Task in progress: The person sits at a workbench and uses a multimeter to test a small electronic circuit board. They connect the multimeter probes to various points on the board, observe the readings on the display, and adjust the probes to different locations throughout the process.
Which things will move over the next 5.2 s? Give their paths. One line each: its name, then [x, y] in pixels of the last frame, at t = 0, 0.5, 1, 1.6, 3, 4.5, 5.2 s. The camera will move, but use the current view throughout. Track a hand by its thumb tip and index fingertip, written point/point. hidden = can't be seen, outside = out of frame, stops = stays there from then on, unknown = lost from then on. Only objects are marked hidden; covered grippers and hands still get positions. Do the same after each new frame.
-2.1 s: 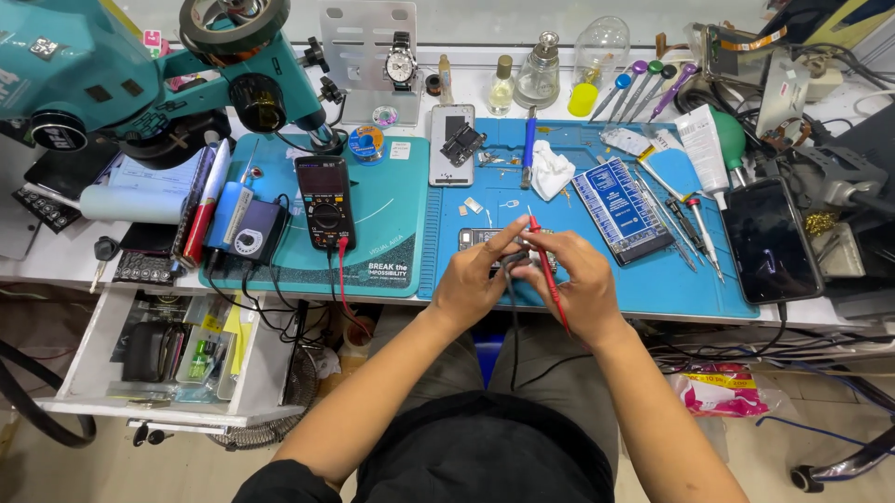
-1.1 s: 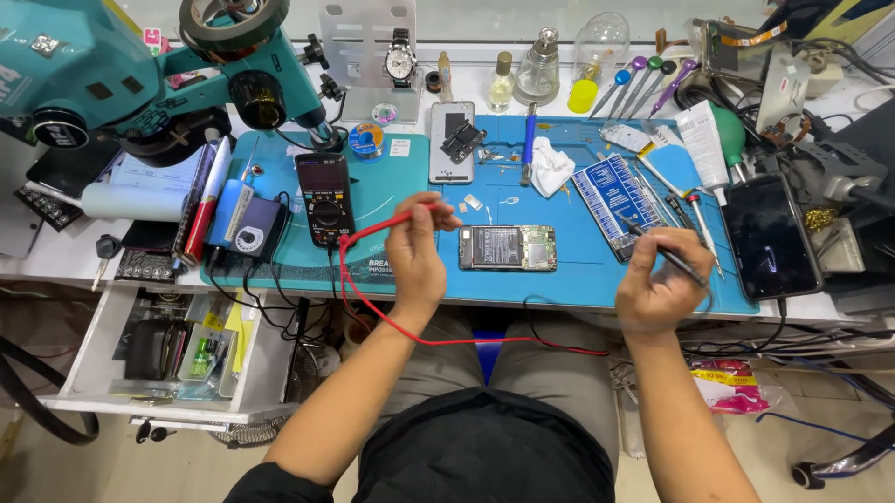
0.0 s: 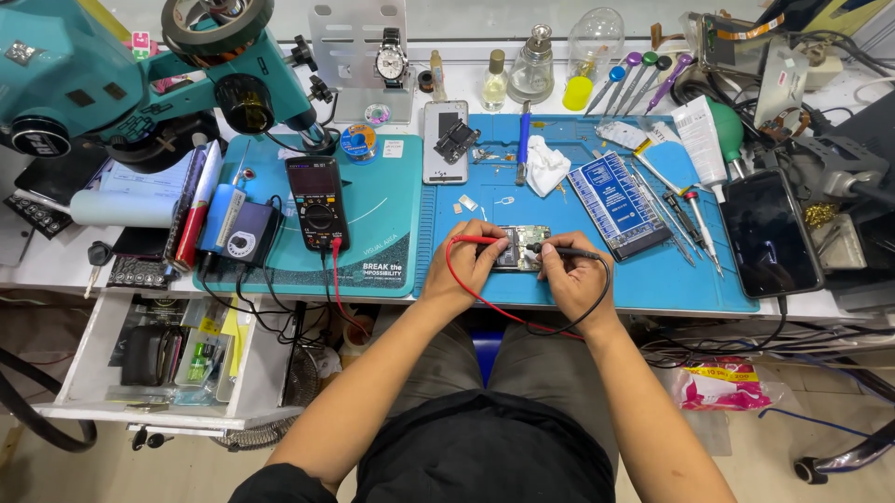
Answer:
red test probe with lead: [475, 239] [476, 238] [478, 238] [482, 239] [490, 230] [501, 227] [499, 226]
black test probe with lead: [565, 250] [564, 249] [563, 252] [563, 253] [563, 252] [546, 231] [541, 231]
left hand: [504, 242]/[500, 239] [504, 241]/[501, 239] [506, 241]/[503, 238] [510, 242]/[507, 240] [514, 237]/[507, 238] [519, 240]/[519, 238] [517, 239]/[518, 238]
right hand: [550, 243]/[544, 247] [548, 244]/[542, 249] [544, 244]/[538, 251] [545, 246]/[538, 252] [545, 244]/[540, 251] [530, 236]/[533, 239] [526, 236]/[531, 239]

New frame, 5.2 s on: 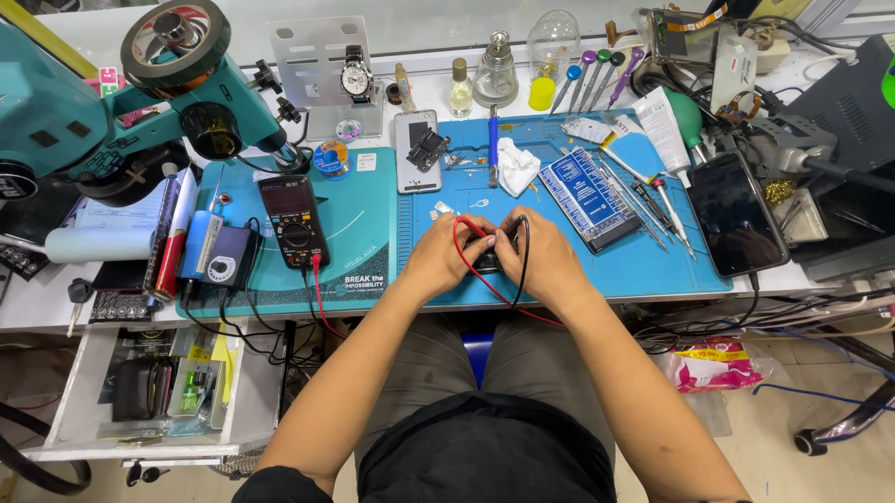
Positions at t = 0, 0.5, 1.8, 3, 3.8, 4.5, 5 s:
black test probe with lead: [515, 229] [512, 229] [505, 232] [493, 236] stops
right hand: [500, 235]/[506, 238] [499, 234]/[504, 237] outside [884, 285]/[890, 285] [885, 280]/outside [886, 280]/[890, 279] [892, 281]/outside

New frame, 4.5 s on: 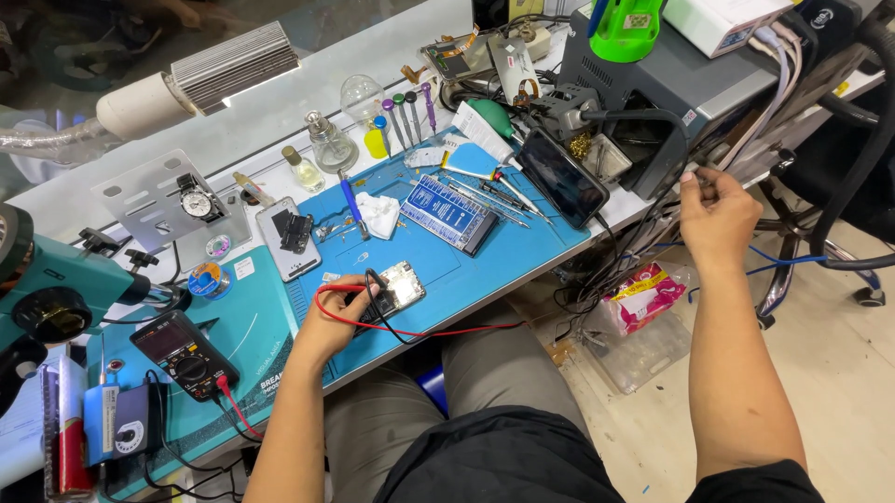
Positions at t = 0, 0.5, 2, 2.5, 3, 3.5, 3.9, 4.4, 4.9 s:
right hand: [689, 176]/[694, 173] [697, 174]/[708, 166] [691, 177]/[695, 172] [696, 176]/[708, 168] [588, 225]/[590, 212] [404, 321]/[392, 295] [404, 322]/[389, 294] stops

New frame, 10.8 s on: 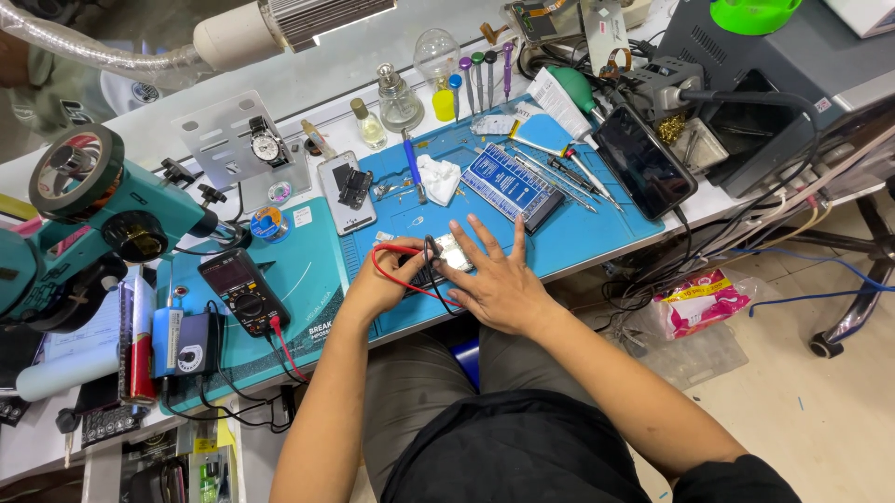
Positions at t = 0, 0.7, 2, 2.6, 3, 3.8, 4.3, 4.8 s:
right hand: [446, 291]/[436, 265] [450, 291]/[433, 267] [450, 292]/[432, 268] [848, 213]/[869, 178] [807, 202]/[830, 154] [606, 228]/[592, 213] [459, 264]/[446, 267] [462, 271]/[449, 270]

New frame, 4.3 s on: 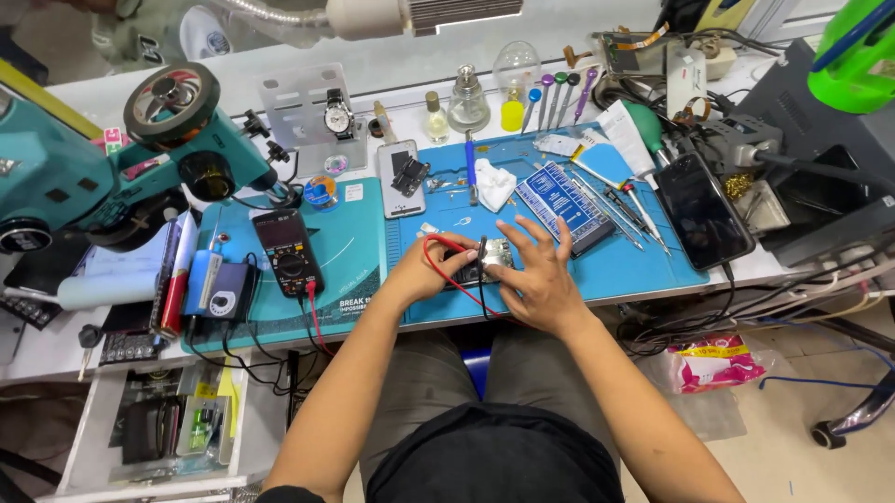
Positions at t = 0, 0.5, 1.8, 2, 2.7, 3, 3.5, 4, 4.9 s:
right hand: [502, 274]/[489, 273] [500, 281]/[487, 277] [500, 281]/[487, 277] [500, 281]/[487, 277] [499, 280]/[487, 276] [502, 280]/[485, 276] [540, 336]/[544, 324] [564, 346]/[573, 334] [632, 468]/[635, 475]

